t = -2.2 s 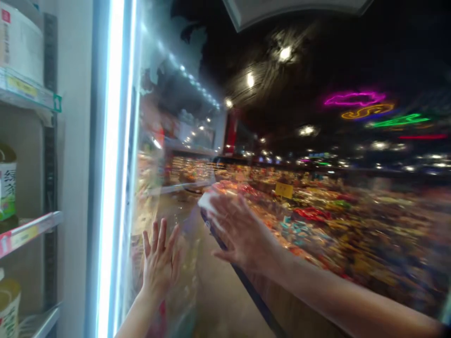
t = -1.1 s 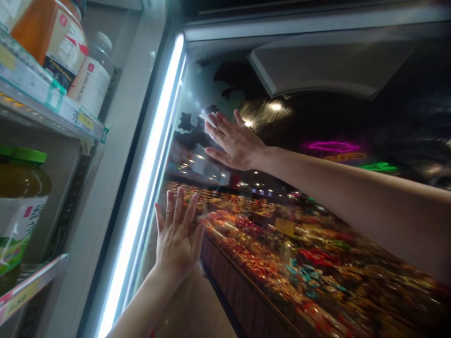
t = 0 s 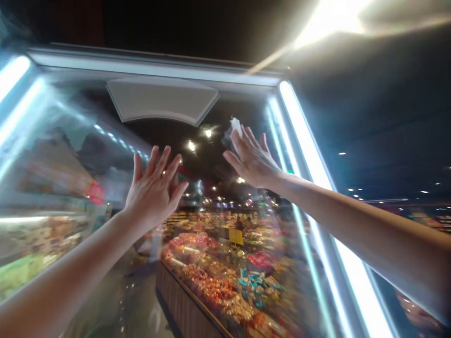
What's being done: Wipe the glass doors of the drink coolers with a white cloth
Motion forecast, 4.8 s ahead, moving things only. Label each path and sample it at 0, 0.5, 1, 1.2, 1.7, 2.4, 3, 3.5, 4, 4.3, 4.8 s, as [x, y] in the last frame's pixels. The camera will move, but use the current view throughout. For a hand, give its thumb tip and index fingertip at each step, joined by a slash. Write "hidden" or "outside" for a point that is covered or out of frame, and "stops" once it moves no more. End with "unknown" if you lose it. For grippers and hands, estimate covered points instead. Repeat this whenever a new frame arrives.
white cloth: [236, 128] [223, 156] [222, 143] [182, 194] [154, 237] outside [253, 330] [320, 309] outside [291, 302] outside
left hand: [186, 183]/[179, 157] [203, 180]/[193, 154] [183, 207]/[181, 177] [168, 219]/[169, 188] [125, 275]/[127, 234] outside outside outside outside outside outside
right hand: [220, 160]/[225, 128] [228, 185]/[226, 143] [211, 188]/[211, 149] [192, 242]/[185, 182] [153, 319]/[149, 234] outside outside outside/[318, 334] outside outside/[285, 325] outside

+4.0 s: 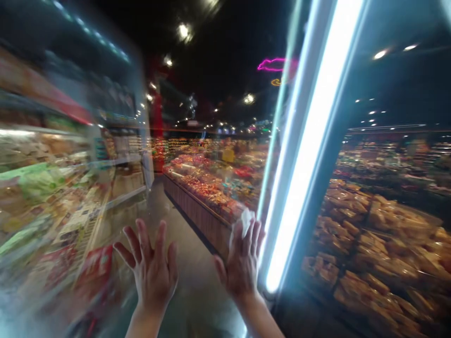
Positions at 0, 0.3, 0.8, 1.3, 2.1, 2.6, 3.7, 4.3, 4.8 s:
white cloth: [246, 222] [239, 181] [180, 203] [139, 238] [136, 235] [189, 235] [114, 182] outside outside
left hand: [170, 243]/[160, 223] [155, 246]/[144, 226] [116, 251]/[99, 230] [100, 251]/[84, 232] [110, 244]/[88, 225] [161, 238]/[152, 219] [100, 236]/[85, 214] [48, 238]/[20, 217] [49, 241]/[17, 219]
right hand: [212, 251]/[237, 224] [203, 223]/[228, 193] [153, 239]/[167, 214] [123, 253]/[122, 234] [139, 270]/[135, 236] [204, 263]/[190, 235] [133, 231]/[115, 190] [6, 202]/outside outside

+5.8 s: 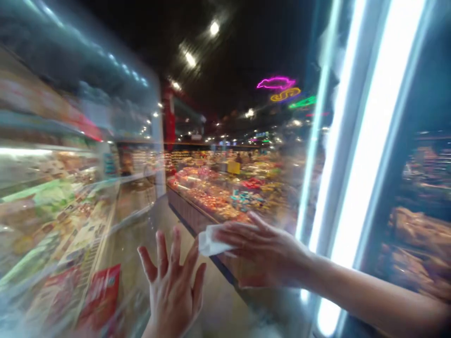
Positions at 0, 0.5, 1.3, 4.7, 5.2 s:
white cloth: [212, 241] [276, 179] [203, 234] hidden hidden
left hand: [196, 261]/[201, 238] [199, 272]/[202, 250] [127, 282]/[124, 261] unknown
right hand: [238, 278]/[215, 233] [255, 246]/[259, 201] [184, 286]/[191, 250] unknown

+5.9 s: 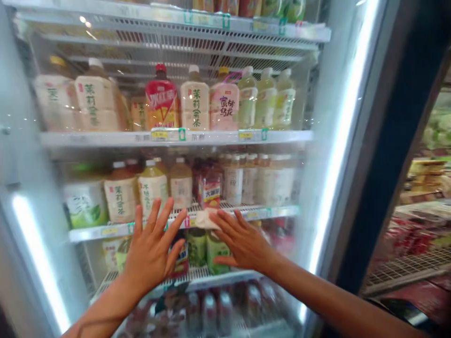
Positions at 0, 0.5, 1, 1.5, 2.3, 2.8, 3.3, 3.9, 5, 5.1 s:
white cloth: [206, 219] [212, 228] [224, 194] [229, 215] [247, 217] [269, 205] [265, 223] [202, 265] [181, 206] [180, 258]
left hand: [185, 234]/[189, 208] [189, 239]/[190, 219] [189, 245]/[190, 226] [190, 257]/[191, 242] [190, 257]/[191, 242] unknown
right hand: [211, 252]/[206, 215] [201, 260]/[203, 233] [208, 239]/[214, 213] [212, 258]/[219, 232] [222, 254]/[239, 231] [237, 241]/[260, 219] [236, 257]/[252, 232] [212, 292]/[206, 262] [198, 250]/[181, 225] [207, 269]/[187, 254]

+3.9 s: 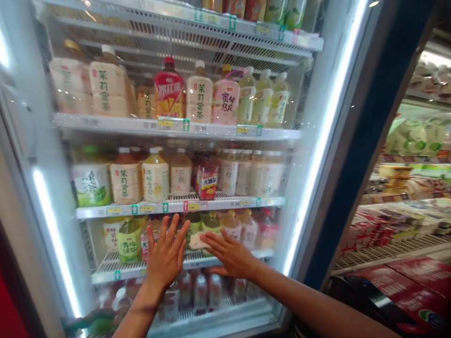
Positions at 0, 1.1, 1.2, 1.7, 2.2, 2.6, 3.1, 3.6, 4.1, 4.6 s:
white cloth: [198, 241] [181, 190] [179, 235] [175, 221] [174, 204] [239, 195] [234, 195] [230, 196] [225, 197] [248, 151]
left hand: [184, 237]/[187, 220] [157, 230]/[157, 215] [157, 231]/[157, 215] [157, 230]/[156, 214] [155, 230]/[156, 215] [173, 225]/[171, 207] [189, 218]/[189, 200] [188, 218]/[190, 200] [187, 219]/[189, 201] [170, 212]/[169, 191]
right hand: [205, 262]/[202, 238] [196, 228]/[181, 206] [202, 244]/[185, 232] [190, 255]/[175, 228] [181, 221]/[167, 210] [209, 220]/[222, 193] [221, 226]/[242, 199] [211, 231]/[228, 204] [205, 224]/[224, 193] [218, 188]/[238, 156]

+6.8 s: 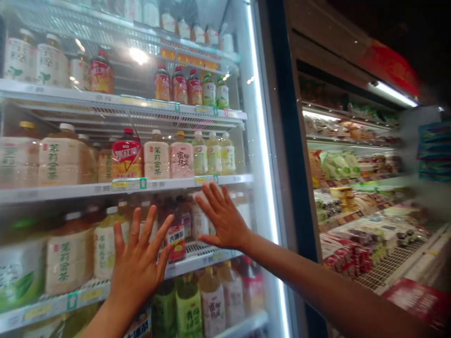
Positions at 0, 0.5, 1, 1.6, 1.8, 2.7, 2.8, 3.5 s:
white cloth: [204, 196] [223, 228] [199, 227] [167, 226] [154, 185] [45, 211] [57, 280] [186, 274]
left hand: [175, 247]/[172, 219] [193, 236]/[191, 207] [202, 241]/[204, 213] [145, 246]/[141, 216] [106, 247]/[96, 216] [4, 276]/outside [9, 277]/outside [135, 312]/[124, 282]
right hand: [197, 245]/[196, 200] [233, 254]/[223, 214] [240, 225]/[248, 192] [174, 272]/[162, 223] [140, 256]/[133, 203] [51, 287]/[29, 228] [82, 327]/[39, 282] [167, 318]/[183, 263]

